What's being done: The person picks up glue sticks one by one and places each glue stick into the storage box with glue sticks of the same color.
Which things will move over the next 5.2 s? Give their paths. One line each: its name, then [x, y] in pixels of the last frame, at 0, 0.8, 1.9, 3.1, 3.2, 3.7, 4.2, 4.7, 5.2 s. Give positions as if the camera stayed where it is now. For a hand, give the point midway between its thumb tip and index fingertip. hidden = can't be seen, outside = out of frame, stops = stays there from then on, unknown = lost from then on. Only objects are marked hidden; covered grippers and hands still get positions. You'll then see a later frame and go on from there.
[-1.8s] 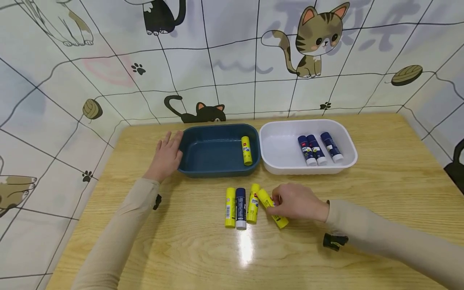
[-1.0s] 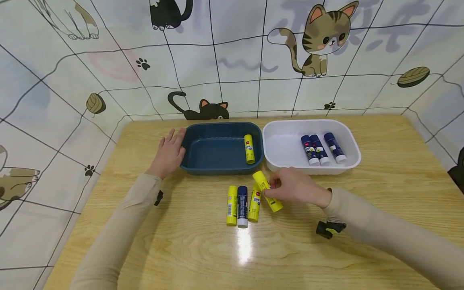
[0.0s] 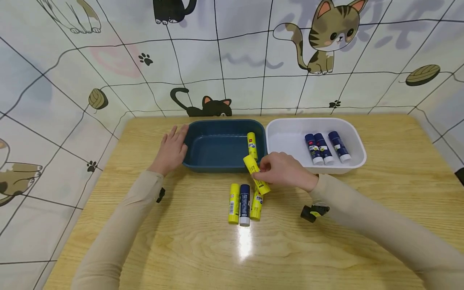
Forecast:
yellow glue stick: [257, 175] [241, 150] [239, 146] [244, 148] stops
right hand: [261, 178] [245, 155] [243, 143] [245, 138] [246, 138] [251, 140] [253, 156] [259, 172] [266, 196]

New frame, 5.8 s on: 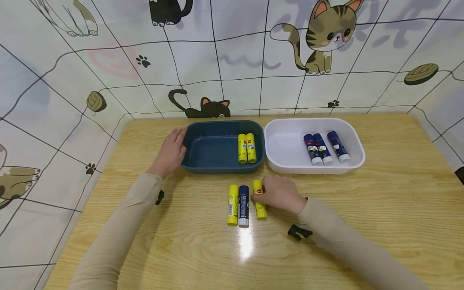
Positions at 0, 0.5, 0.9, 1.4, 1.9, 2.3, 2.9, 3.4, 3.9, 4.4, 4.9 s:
yellow glue stick: [260, 200] [260, 199] [256, 197] [253, 196] [250, 192] [250, 185] [247, 172] [242, 163] [243, 154] [240, 145] [235, 144]
right hand: [262, 199] [261, 196] [257, 196] [252, 194] [250, 189] [249, 182] [248, 171] [244, 162] [244, 152] [242, 145] [237, 143]

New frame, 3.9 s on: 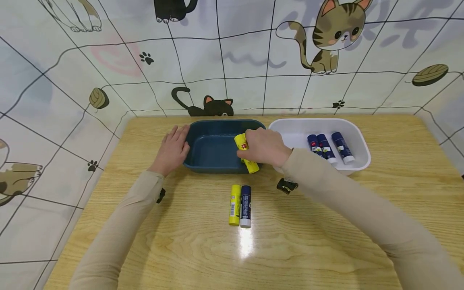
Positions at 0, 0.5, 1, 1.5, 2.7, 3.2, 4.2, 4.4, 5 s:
yellow glue stick: [246, 154] [243, 145] [239, 144] [238, 147] stops
right hand: [248, 152] [246, 145] [240, 143] [238, 140] [234, 142] [228, 141] [239, 160] [243, 167] [249, 188]

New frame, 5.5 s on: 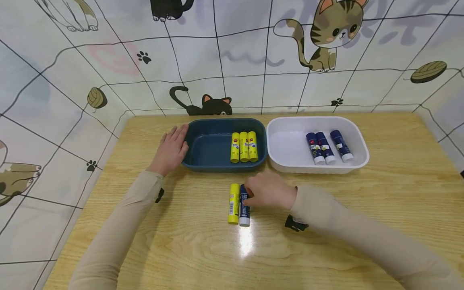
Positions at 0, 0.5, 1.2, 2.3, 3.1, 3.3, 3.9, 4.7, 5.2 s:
dark blue glue stick: [244, 205] [247, 205] [259, 203] [290, 182] [310, 157] [316, 146] [316, 140] [310, 145] [311, 145]
right hand: [252, 202] [251, 200] [258, 203] [290, 181] [310, 158] [316, 148] [316, 141] [313, 145] unknown

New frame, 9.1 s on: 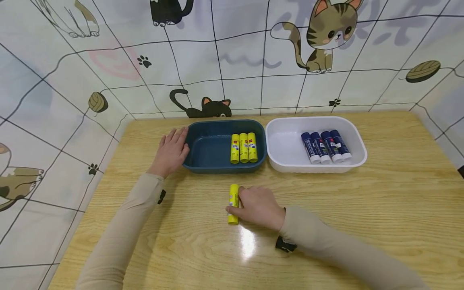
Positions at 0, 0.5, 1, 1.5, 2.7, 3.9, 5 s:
yellow glue stick: [233, 204] [234, 203] [235, 202] [232, 196] [227, 147] stops
right hand: [238, 208] [237, 204] [239, 204] [235, 198] [231, 150] [228, 144] unknown

